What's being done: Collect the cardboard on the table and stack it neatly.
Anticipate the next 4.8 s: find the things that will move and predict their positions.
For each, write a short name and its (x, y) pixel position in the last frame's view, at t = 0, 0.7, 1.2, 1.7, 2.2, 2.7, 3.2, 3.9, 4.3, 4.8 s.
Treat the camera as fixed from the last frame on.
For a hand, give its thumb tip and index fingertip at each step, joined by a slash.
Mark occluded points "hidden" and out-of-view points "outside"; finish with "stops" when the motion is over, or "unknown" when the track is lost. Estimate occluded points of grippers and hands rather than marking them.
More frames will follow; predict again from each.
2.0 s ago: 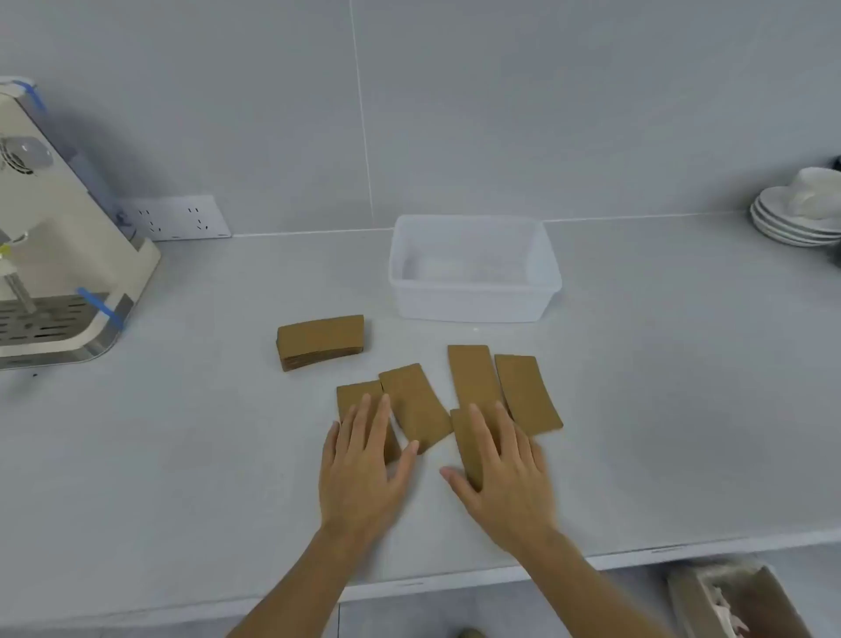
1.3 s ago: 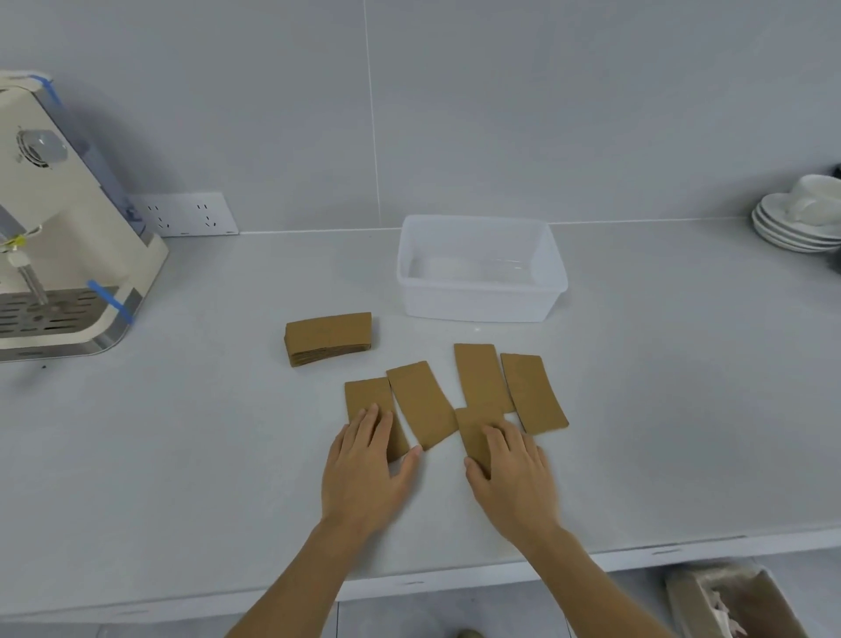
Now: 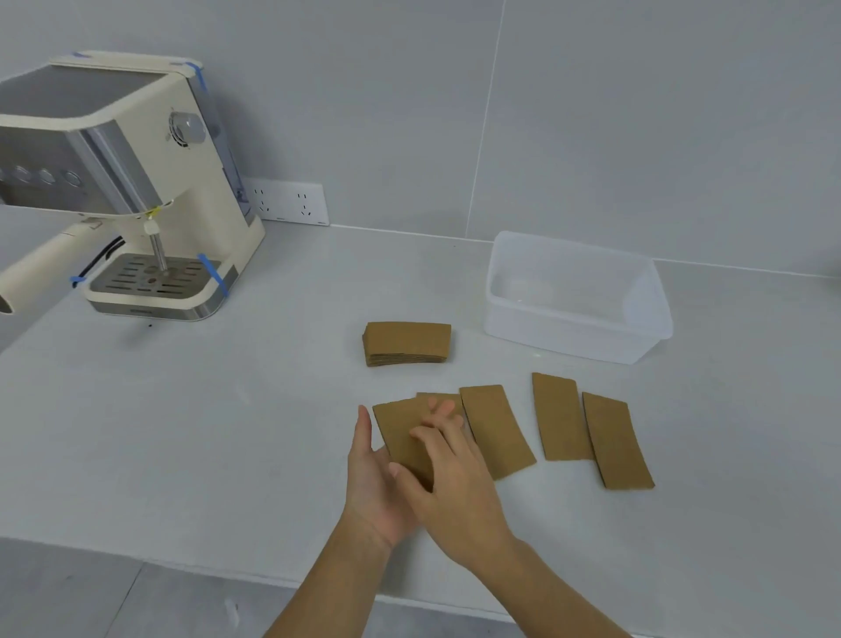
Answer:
brown cardboard sleeve: (406, 439) (353, 462) (347, 463) (365, 438) hidden hidden hidden hidden hidden hidden
brown cardboard sleeve: (444, 404) (444, 404) (435, 428) (406, 391) (388, 406) (402, 421) (413, 426) (430, 415) hidden hidden
brown cardboard sleeve: (498, 430) (498, 430) (498, 430) (498, 430) (498, 430) (498, 430) (490, 421) (475, 393) (475, 408) (503, 421)
left hand: (370, 404)/(442, 407) (321, 403)/(377, 401) (315, 406)/(367, 404) (328, 376)/(388, 383) (375, 363)/(414, 368) (379, 368)/(405, 367) (393, 376)/(416, 373) (416, 362)/(458, 368) (456, 366)/(481, 366) (490, 374)/(504, 371)
right hand: (394, 461)/(405, 423) (416, 424)/(440, 415) (422, 478)/(436, 451) (393, 413)/(402, 384) (380, 431)/(385, 403) (476, 410)/(494, 397) (488, 445)/(505, 427) (471, 421)/(482, 386) (472, 437)/(480, 394) (557, 414)/(570, 398)

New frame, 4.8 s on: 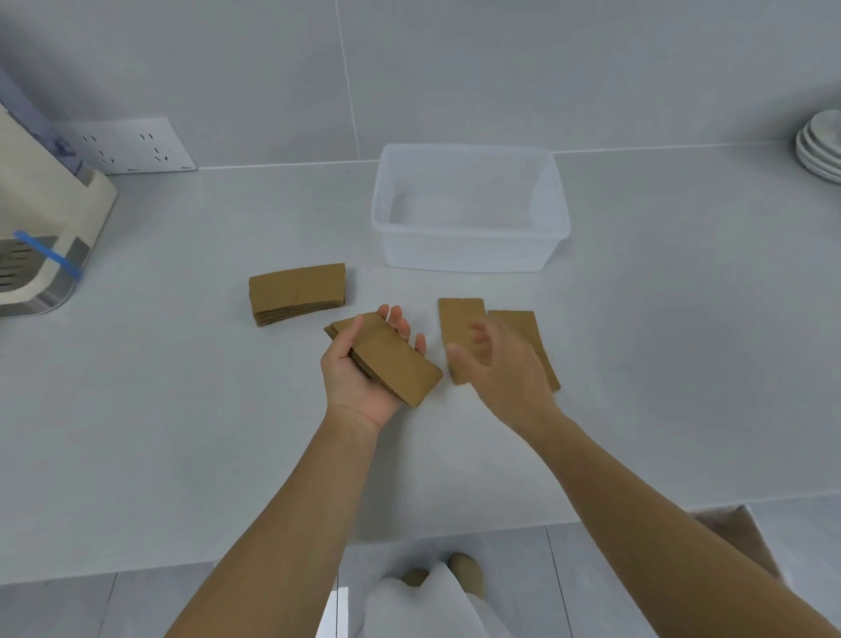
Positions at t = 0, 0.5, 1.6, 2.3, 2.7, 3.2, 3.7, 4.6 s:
brown cardboard sleeve: (392, 359) (424, 351) hidden hidden hidden hidden hidden hidden
brown cardboard sleeve: (528, 345) (517, 349) (418, 327) (387, 355) (369, 369) (352, 374) (371, 366) hidden
brown cardboard sleeve: (463, 335) (463, 335) (463, 335) (463, 335) (463, 335) (461, 336) (406, 310) (377, 361)
left hand: (371, 313)/(392, 305) (393, 303)/(419, 299) (363, 292)/(427, 293) (372, 314)/(393, 311) (358, 322)/(365, 322) (321, 321)/(349, 326) (324, 307)/(369, 315) (351, 316)/(384, 318)
right hand: (449, 340)/(467, 319) (489, 377)/(543, 330) (426, 366)/(433, 329) (385, 390)/(392, 365) (444, 334)/(463, 319) (448, 365)/(483, 332) (404, 349)/(416, 307) (378, 390)/(370, 355)

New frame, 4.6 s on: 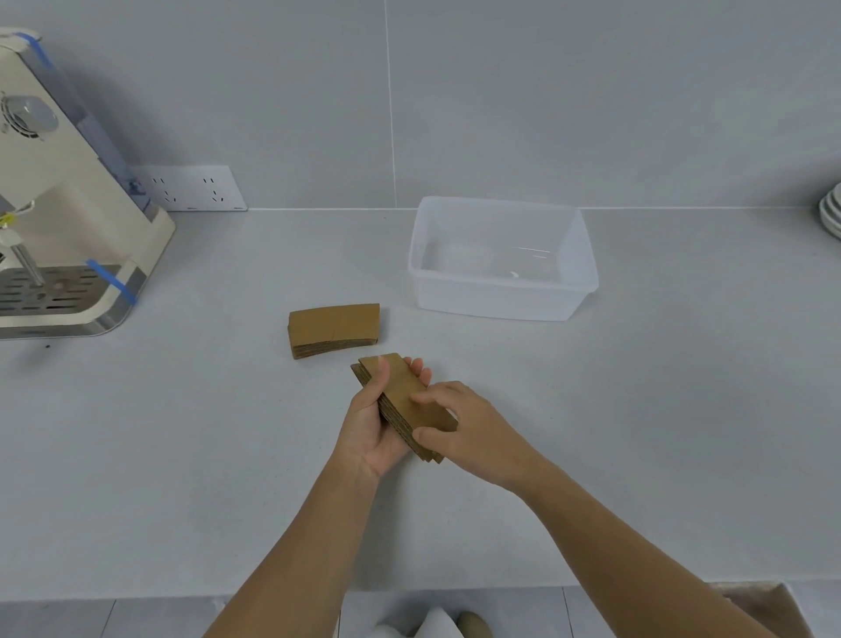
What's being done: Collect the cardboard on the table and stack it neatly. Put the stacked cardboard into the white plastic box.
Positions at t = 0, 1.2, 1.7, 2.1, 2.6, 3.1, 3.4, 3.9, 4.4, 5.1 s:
brown cardboard sleeve: (410, 401) (504, 411) (504, 368) (469, 365) (369, 304) (308, 279) (305, 285) (308, 291) hidden hidden
left hand: (389, 356)/(418, 359) (485, 369)/(503, 388) (449, 399)/(447, 374) (401, 389)/(406, 375) (327, 328)/(332, 311) (290, 307)/(298, 296) (291, 315)/(296, 306) (303, 299)/(285, 323) (324, 335)/(309, 332) (317, 317)/(302, 311)
right hand: (411, 430)/(403, 394) (485, 397)/(479, 383) (495, 362)/(490, 350) (469, 366)/(470, 354) (399, 323)/(407, 327) (363, 304)/(377, 303) (363, 306)/(373, 306) (352, 295)/(372, 310) (335, 319)/(366, 320) (345, 356)/(363, 320)

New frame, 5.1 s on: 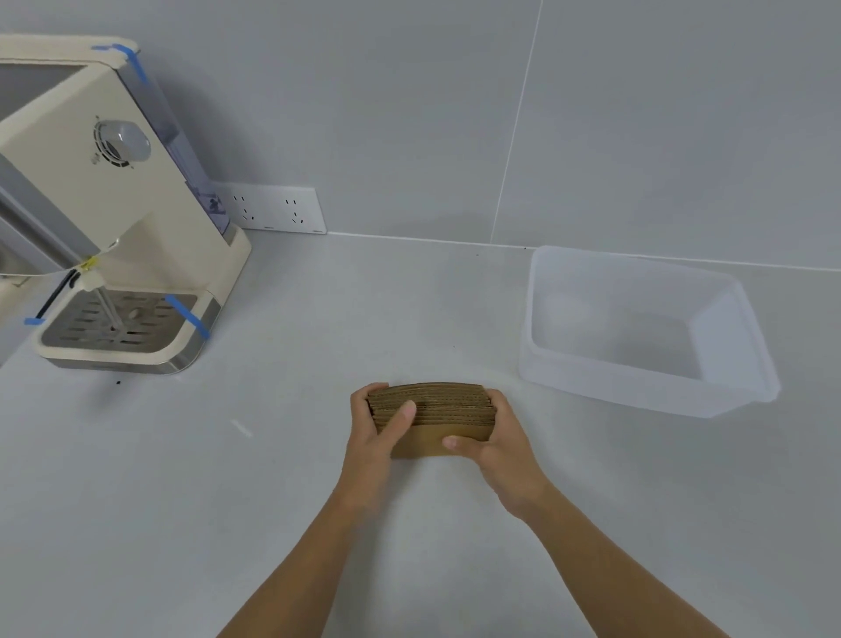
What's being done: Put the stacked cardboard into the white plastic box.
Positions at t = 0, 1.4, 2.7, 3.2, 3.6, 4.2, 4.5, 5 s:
stack of brown cardboard sleeves: (431, 418) (431, 457) (419, 463) (425, 458) (419, 445) (529, 334) (636, 271) (647, 277)
left hand: (418, 400)/(397, 384) (387, 422)/(385, 390) (398, 493)/(388, 446) (397, 490)/(388, 444) (392, 471)/(383, 426) (488, 347)/(460, 294) (593, 270)/(564, 221) (609, 267)/(603, 275)
right hand: (442, 442)/(460, 393) (468, 421)/(457, 413) (455, 421)/(448, 439) (464, 484)/(463, 432) (463, 460)/(468, 423) (586, 355)/(600, 320) (680, 289)/(705, 262) (688, 283)/(685, 284)

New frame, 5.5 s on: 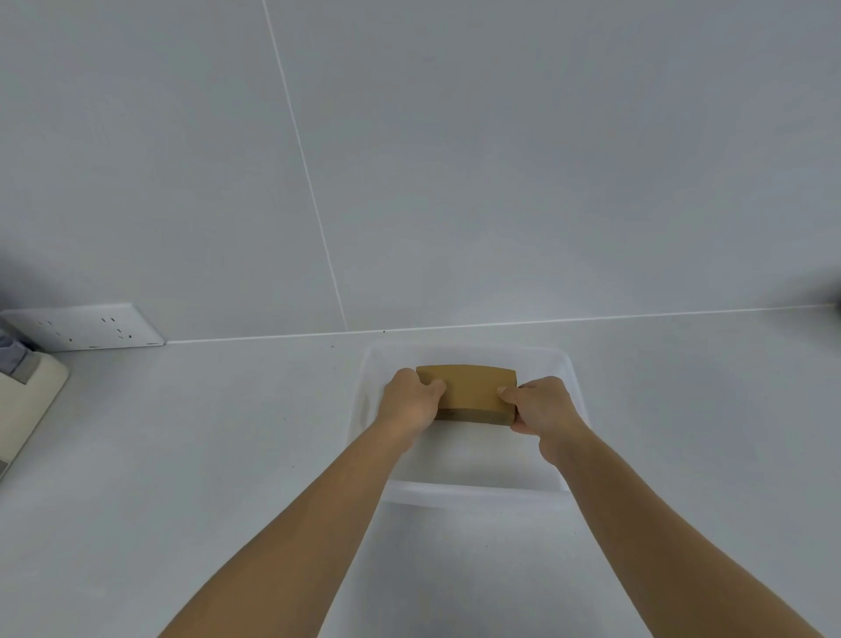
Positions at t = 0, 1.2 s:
left hand: (435, 380)/(427, 391) (428, 358)/(413, 362)
right hand: (501, 394)/(505, 406) (508, 376)/(519, 385)

